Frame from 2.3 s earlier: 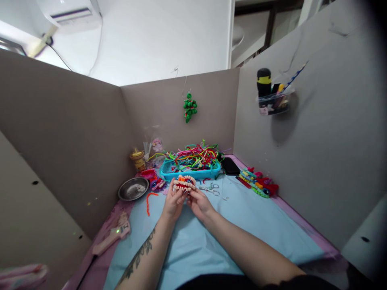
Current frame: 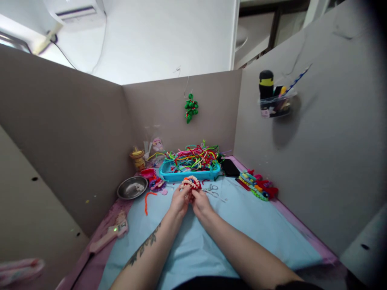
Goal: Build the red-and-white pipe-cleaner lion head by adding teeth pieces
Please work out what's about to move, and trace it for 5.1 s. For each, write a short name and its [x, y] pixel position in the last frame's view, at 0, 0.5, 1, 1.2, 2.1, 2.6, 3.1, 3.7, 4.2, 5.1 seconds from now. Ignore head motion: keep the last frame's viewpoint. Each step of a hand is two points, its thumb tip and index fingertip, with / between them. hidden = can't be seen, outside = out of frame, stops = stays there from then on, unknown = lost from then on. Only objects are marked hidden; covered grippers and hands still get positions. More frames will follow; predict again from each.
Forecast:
left hand: [191, 186]/[188, 185] [187, 188]/[182, 183] stops

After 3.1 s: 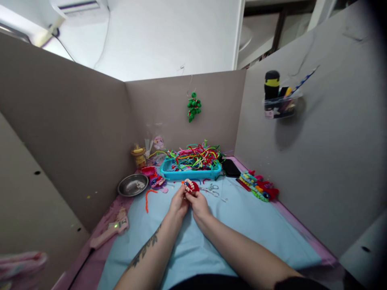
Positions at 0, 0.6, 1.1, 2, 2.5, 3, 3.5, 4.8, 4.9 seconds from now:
red-and-white pipe-cleaner lion head: [191, 187] [192, 186] [191, 186] [189, 181] stops
left hand: [185, 184]/[186, 184] [186, 185]/[189, 186] [182, 185]/[188, 186] [184, 188]/[180, 179] stops
right hand: [186, 193]/[187, 193] [187, 192]/[188, 191] [188, 192]/[190, 187] [196, 188]/[197, 186] [195, 189]/[195, 184] [194, 190]/[194, 184] [194, 189]/[194, 183] [196, 184]/[196, 180] [196, 184]/[196, 180]

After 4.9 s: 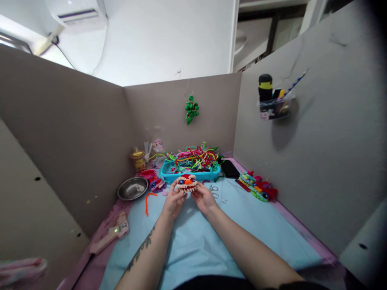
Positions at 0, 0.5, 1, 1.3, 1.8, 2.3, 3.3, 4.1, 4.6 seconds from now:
red-and-white pipe-cleaner lion head: [187, 182] [188, 183] [187, 184] [188, 182] [187, 182] [187, 182] [182, 189] stops
orange pipe cleaner: [147, 201] [147, 201] [147, 201] [147, 201] [147, 201] [147, 201] [147, 201] [150, 195] [172, 185]
left hand: [184, 192]/[178, 179] [183, 189]/[180, 179] [182, 188]/[180, 179] [184, 192]/[179, 178] [183, 191]/[178, 179] [187, 193]/[180, 179] [172, 197]/[173, 188] [140, 203]/[142, 201] [170, 190]/[171, 194]
right hand: [196, 186]/[195, 182] [194, 190]/[195, 182] [193, 190]/[195, 182] [194, 191]/[195, 179] [192, 192]/[195, 180] [191, 192]/[195, 181] [195, 198]/[194, 190] [207, 184]/[207, 186] [208, 185]/[207, 188]

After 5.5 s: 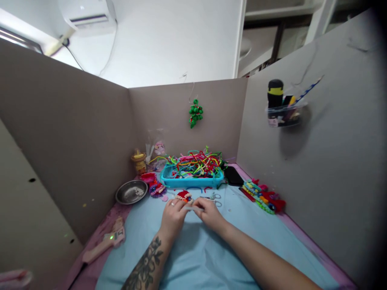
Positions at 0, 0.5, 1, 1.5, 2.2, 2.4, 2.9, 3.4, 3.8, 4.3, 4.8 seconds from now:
orange pipe cleaner: [186, 202] [187, 204] [189, 206] [190, 204] [188, 204] [190, 203] [191, 204] [195, 203] [196, 204] stops
thin translucent stick: [190, 208] [184, 202] [185, 203] [184, 203] [184, 201] [185, 200] [186, 200] [194, 202] [194, 202] [188, 201] [187, 202]
right hand: [193, 208]/[193, 209] [195, 207]/[191, 207] [195, 206]/[191, 206] [196, 206]/[191, 206] [195, 209]/[190, 209] [193, 208]/[190, 207] [194, 205]/[191, 205] [201, 199]/[196, 200] [201, 200]/[198, 202] [199, 202]/[199, 204] [196, 206]/[196, 208]

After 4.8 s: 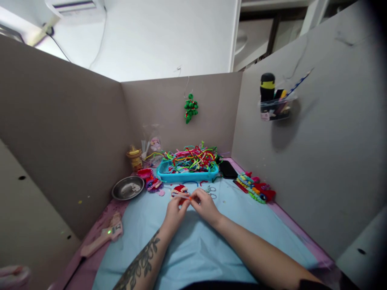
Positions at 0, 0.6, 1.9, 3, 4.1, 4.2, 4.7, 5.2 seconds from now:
thin translucent stick: [183, 196] [187, 201] [185, 200] [184, 201] [181, 205] [182, 205] [180, 206] [182, 197]
left hand: [188, 201]/[189, 197] [186, 202]/[190, 205] [189, 203]/[191, 202] [189, 203]/[190, 205] [186, 205]/[189, 204] [186, 206]/[188, 204] [187, 204]/[187, 208] [189, 200]/[189, 201]
right hand: [191, 199]/[191, 200] [190, 201]/[190, 205] [191, 200]/[192, 201] [192, 204]/[188, 204] [189, 203]/[187, 205] [188, 204]/[187, 208] [190, 201]/[189, 204] [191, 199]/[190, 200]

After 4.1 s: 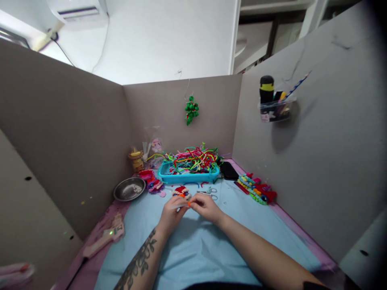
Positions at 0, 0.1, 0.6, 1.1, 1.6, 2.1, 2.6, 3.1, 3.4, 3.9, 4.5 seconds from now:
orange pipe cleaner: [189, 204] [189, 205] [191, 203] [190, 199] [188, 201] [191, 203] [193, 200] [190, 199] [181, 196] [182, 201] [182, 207]
thin translucent stick: [182, 205] [183, 205] [181, 207] [183, 198] [187, 201] [183, 197] [185, 201] [183, 199] [185, 199] [190, 204] [190, 205]
left hand: [187, 206]/[190, 205] [187, 207]/[189, 205] [188, 205]/[188, 209] [190, 201]/[190, 202] [186, 201]/[190, 201] [190, 205]/[189, 198] [188, 203]/[192, 203] [190, 200]/[189, 205] [179, 194]/[179, 197] [183, 201]/[184, 206] [187, 215]/[184, 225]
right hand: [190, 204]/[188, 206] [189, 205]/[188, 209] [191, 202]/[190, 205] [192, 200]/[191, 201] [190, 206]/[190, 203] [190, 202]/[193, 211] [195, 201]/[193, 205] [192, 202]/[190, 201] [191, 200]/[190, 187] [196, 201]/[194, 204] [196, 200]/[195, 201]

